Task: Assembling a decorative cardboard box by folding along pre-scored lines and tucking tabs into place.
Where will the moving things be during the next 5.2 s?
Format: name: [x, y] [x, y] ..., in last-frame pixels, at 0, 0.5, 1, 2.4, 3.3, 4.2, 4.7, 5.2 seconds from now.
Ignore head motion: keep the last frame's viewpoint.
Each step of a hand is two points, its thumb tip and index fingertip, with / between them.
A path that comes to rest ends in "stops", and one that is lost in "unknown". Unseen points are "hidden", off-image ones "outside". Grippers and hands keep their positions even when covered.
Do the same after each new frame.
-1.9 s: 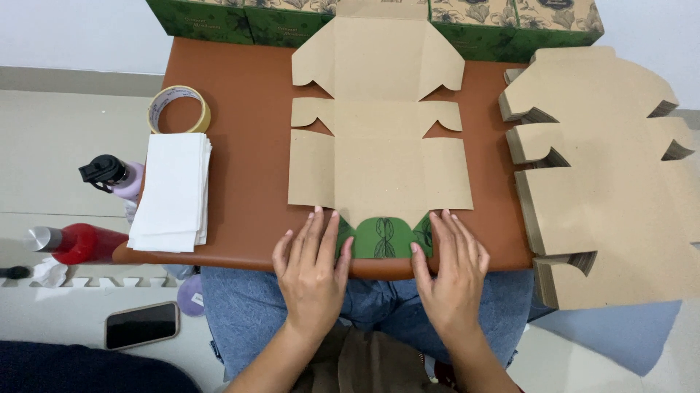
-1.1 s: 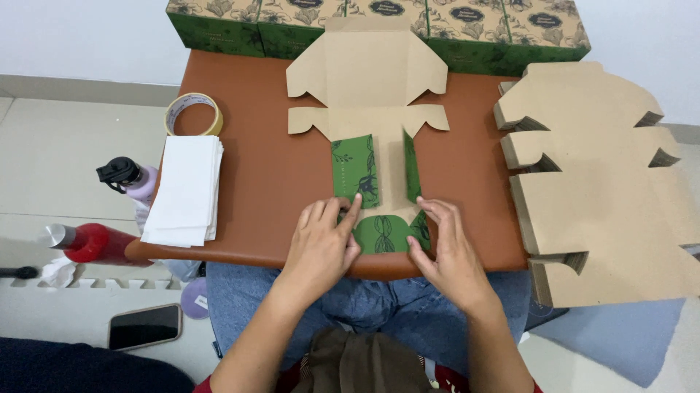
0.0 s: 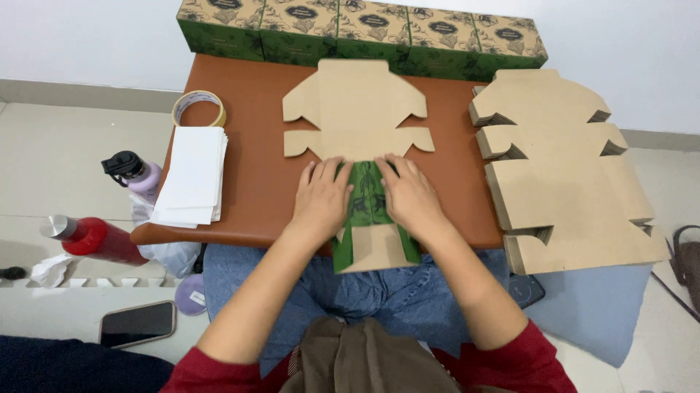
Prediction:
green and tan floral cardboard box: [362, 162] [363, 201] [362, 195] [368, 197] [370, 201] [372, 201] [353, 160] [357, 152]
left hand: [351, 187]/[350, 164] [351, 226]/[346, 198] [347, 226]/[331, 169] [362, 150]/[348, 134] [357, 122]/[343, 102] [339, 107]/[339, 102] [249, 99]/[244, 92] [340, 190]/[340, 189]
right hand: [384, 179]/[378, 159] [389, 220]/[385, 198] [401, 200]/[393, 180] [401, 146]/[387, 126] [396, 120]/[388, 105] [420, 116]/[403, 96] [486, 161]/[482, 142] [419, 240]/[416, 237]

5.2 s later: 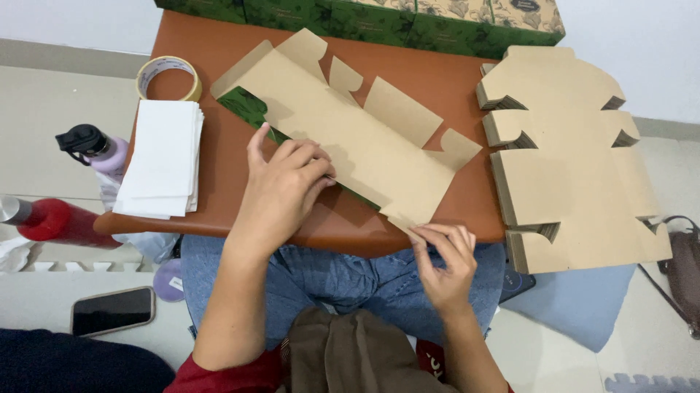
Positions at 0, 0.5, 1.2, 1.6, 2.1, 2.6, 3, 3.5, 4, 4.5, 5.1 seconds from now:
green and tan floral cardboard box: [348, 136] [338, 130] [336, 136] [332, 126] [327, 126] [345, 125] [362, 148] [329, 157] [331, 147] [336, 142] [338, 144]
left hand: [328, 181]/[328, 179] [358, 175]/[357, 175] [358, 167]/[354, 167] [359, 179]/[357, 177] [359, 184]/[360, 186] [367, 190]/[361, 194] [315, 214]/[330, 185] [312, 267]/[316, 262] [305, 231]/[307, 228] [319, 212]/[325, 198] [314, 207]/[318, 196]
right hand: [413, 233]/[410, 231] [415, 204]/[412, 199] [416, 220]/[414, 224] [412, 194]/[415, 196] [391, 198]/[392, 199] [460, 178]/[450, 158] [407, 250]/[409, 241] [373, 237]/[359, 218] [342, 201]/[342, 199] [353, 195]/[330, 190] [411, 179]/[401, 177]

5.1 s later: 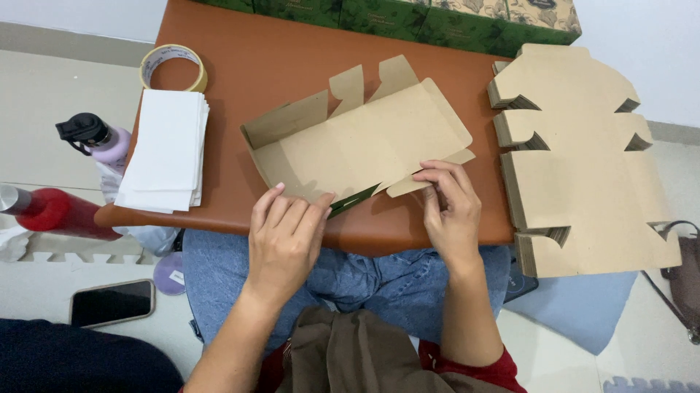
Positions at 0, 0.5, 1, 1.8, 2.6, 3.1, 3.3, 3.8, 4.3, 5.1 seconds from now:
green and tan floral cardboard box: [352, 142] [349, 139] [353, 133] [348, 135] [354, 137] [354, 129] [355, 131] [356, 128] [356, 127] [363, 126]
left hand: [326, 206]/[331, 195] [329, 208]/[332, 200] [327, 209]/[331, 204] [344, 223]/[340, 201] [298, 187]/[326, 177] [343, 190]/[344, 192] [332, 179]/[327, 185] [364, 196]/[360, 202] [308, 166]/[324, 164] [301, 40]/[291, 41]
right hand: [425, 181]/[415, 179] [388, 186]/[381, 188] [367, 191]/[358, 198] [358, 218]/[352, 200] [366, 230]/[372, 208] [377, 209]/[379, 212] [377, 208]/[381, 213] [370, 211]/[376, 213] [447, 187]/[437, 183] [440, 51]/[443, 48]

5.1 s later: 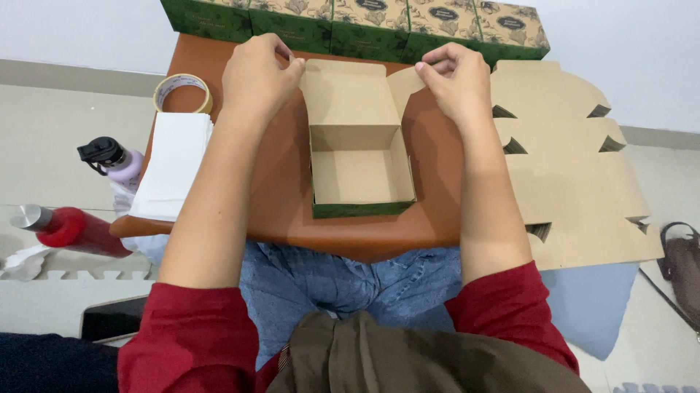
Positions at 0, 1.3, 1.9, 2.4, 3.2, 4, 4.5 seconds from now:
green and tan floral cardboard box: [355, 140] [365, 173] [356, 168] [351, 169] [349, 166] [345, 161] [340, 163]
left hand: [295, 64]/[285, 65] [302, 188]/[297, 150] [297, 185]/[297, 150] [287, 172]/[288, 147] [277, 179]/[281, 147] [298, 180]/[289, 147] [274, 168]/[282, 147]
right hand: [424, 67]/[427, 65] [422, 183]/[421, 139] [410, 187]/[402, 159] [400, 170]/[409, 179] [411, 179]/[403, 138] [398, 178]/[395, 145] [394, 175]/[387, 142]

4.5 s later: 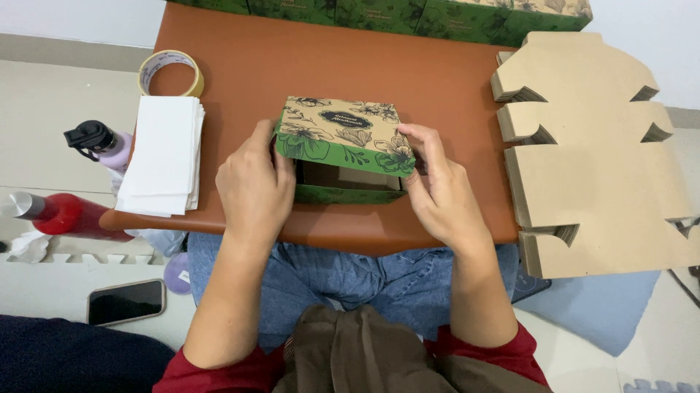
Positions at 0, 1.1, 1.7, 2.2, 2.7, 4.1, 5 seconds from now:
green and tan floral cardboard box: [346, 147] [394, 144] [406, 141] [403, 143] [403, 144] [396, 155] [394, 154]
left hand: [274, 152]/[283, 129] [367, 193]/[351, 147] [359, 207]/[345, 142] [361, 185]/[358, 144] [363, 187]/[352, 143] [335, 196]/[313, 154] [365, 210]/[357, 180]
right hand: [404, 162]/[397, 125] [361, 205]/[369, 189] [384, 192]/[404, 198] [387, 177]/[406, 200] [382, 186]/[409, 201] [474, 168]/[491, 147] [443, 195]/[450, 158]

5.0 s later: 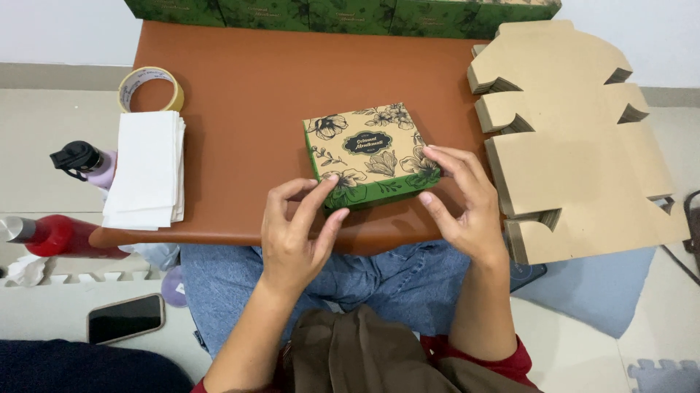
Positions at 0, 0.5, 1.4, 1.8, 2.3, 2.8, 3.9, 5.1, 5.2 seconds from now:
white paper sheet: [145, 167] [145, 167] [145, 167] [145, 167] [145, 167] [145, 167] [145, 167] [132, 165] [164, 184]
left hand: [345, 210]/[334, 181] [328, 191]/[334, 182] [322, 191]/[326, 186] [323, 191]/[325, 175] [325, 178]/[321, 161] [334, 169]/[309, 133] [90, 248]/[89, 241] [158, 201]/[99, 162] [184, 207]/[122, 160]
right hand: [420, 189]/[423, 154] [422, 178]/[424, 167] [423, 185]/[419, 184] [415, 189]/[424, 172] [423, 172]/[423, 172] [449, 127]/[450, 125] [156, 214]/[140, 201] [167, 181]/[146, 179] [225, 212]/[211, 206]

